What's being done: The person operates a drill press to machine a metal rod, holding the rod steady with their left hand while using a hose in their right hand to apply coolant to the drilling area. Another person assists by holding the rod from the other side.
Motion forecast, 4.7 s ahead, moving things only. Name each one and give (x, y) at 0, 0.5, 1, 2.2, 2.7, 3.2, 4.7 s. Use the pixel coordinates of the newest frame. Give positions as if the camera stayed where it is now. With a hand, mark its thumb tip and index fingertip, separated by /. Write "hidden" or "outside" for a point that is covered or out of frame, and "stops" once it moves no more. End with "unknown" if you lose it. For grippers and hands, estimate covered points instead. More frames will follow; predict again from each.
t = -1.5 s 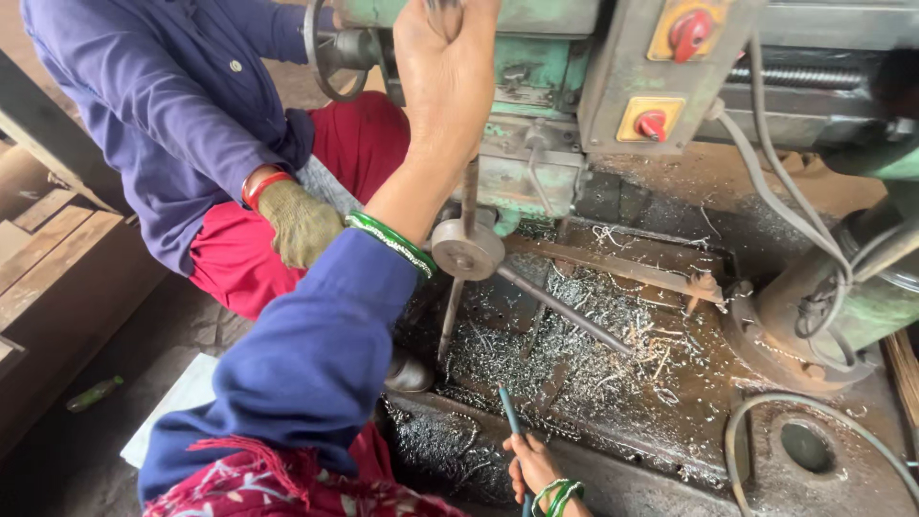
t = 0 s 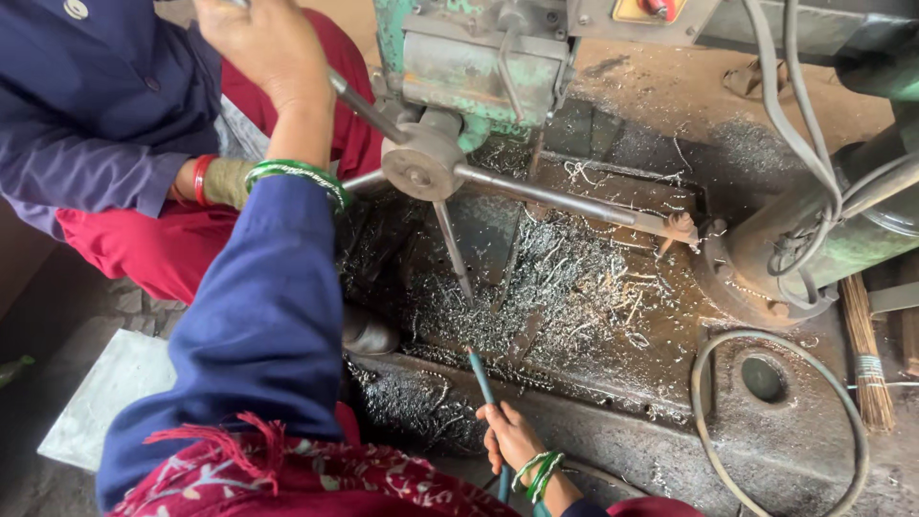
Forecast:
spoked metal drill press feed wheel: (421, 167) (427, 161) (428, 169) hidden hidden hidden (465, 168)
teal coolant hose: (492, 406) (503, 411) (497, 410) (470, 402) (465, 400) (471, 394) (470, 402)
left hand: outside outside/(305, 8) outside unknown
right hand: (490, 405)/(481, 418) (500, 409)/(489, 420) (498, 413)/(485, 422) (463, 397)/(454, 410) stops

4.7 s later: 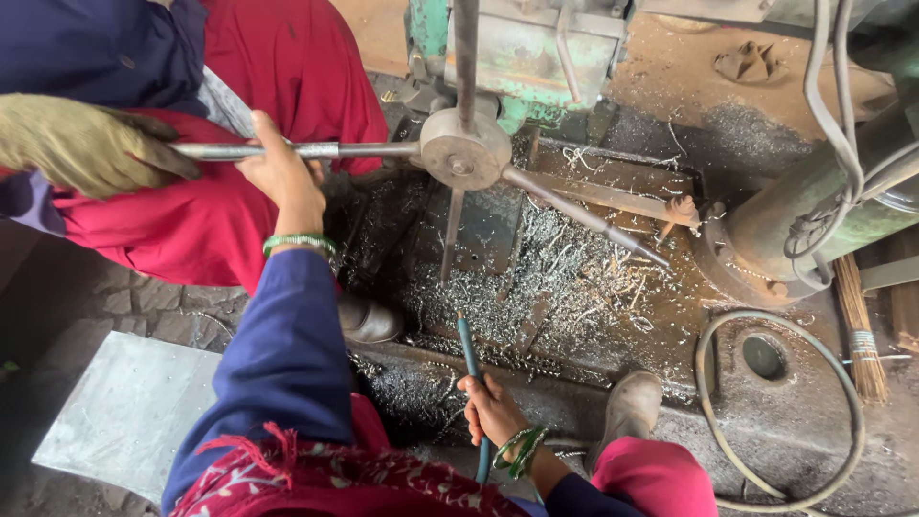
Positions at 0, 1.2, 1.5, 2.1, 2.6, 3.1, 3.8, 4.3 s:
teal coolant hose: (477, 382) (480, 381) (482, 380) (484, 373) (492, 372) (489, 375) (499, 370) (503, 343)
left hand: (259, 112)/(264, 132) (317, 181)/(300, 133) (295, 186)/(275, 160) (415, 387)/(410, 351) (395, 318)/(388, 290) (317, 194)/(294, 169) (313, 203)/(292, 193) (317, 215)/(294, 203)
right hand: (469, 377)/(459, 391) (472, 373)/(462, 386) (473, 373)/(463, 388) (474, 368)/(466, 380) (484, 365)/(475, 377) (479, 374)/(470, 386) (496, 366)/(485, 378) (503, 336)/(491, 354)

